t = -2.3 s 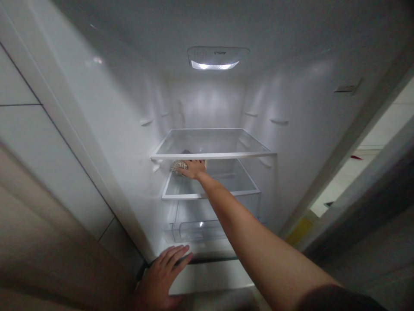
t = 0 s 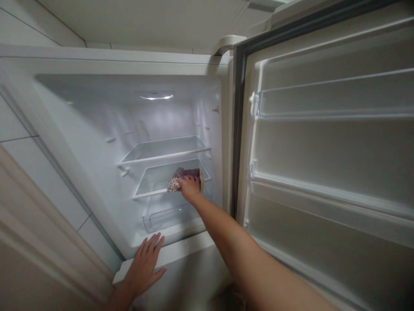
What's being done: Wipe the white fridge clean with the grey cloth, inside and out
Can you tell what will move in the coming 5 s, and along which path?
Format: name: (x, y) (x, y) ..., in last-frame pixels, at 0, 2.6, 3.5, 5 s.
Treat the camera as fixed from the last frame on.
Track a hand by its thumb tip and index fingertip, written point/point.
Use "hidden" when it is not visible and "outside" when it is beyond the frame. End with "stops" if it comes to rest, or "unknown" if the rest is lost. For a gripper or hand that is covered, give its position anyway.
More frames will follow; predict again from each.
grey patterned cloth: (184, 179) (235, 306) (213, 265) (153, 211)
clear plastic compartment flap: (172, 216) (167, 195) (173, 188) (173, 188)
left hand: (164, 262)/(164, 238) (165, 208)/(171, 192) (187, 237)/(184, 226) (156, 245)/(162, 228)
right hand: (177, 188)/(177, 183) (241, 298)/(241, 268) (205, 278)/(207, 253) (145, 218)/(149, 210)

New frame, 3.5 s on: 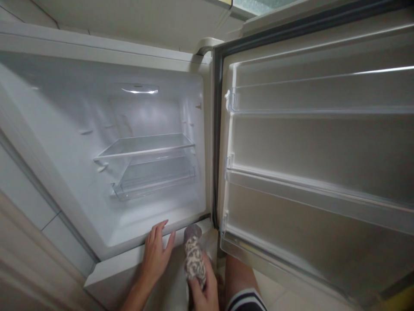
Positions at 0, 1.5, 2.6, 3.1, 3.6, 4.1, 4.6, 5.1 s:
grey patterned cloth: (194, 255) (135, 209) hidden hidden (154, 206) (187, 193) hidden hidden
left hand: (169, 231)/(166, 220) (137, 242)/(144, 225) (147, 236)/(147, 220) (150, 238)/(148, 221) (148, 234)/(146, 221) (148, 234)/(150, 218) stops
right hand: (186, 267)/(189, 244) (126, 217)/(131, 208) unknown

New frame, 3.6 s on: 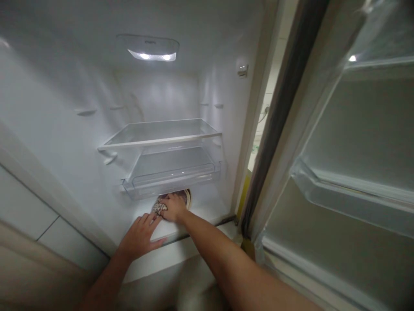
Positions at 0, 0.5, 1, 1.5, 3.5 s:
grey patterned cloth: (169, 202) (205, 189) hidden hidden (159, 204)
right hand: (158, 213)/(159, 204) (185, 192)/(193, 184) unknown

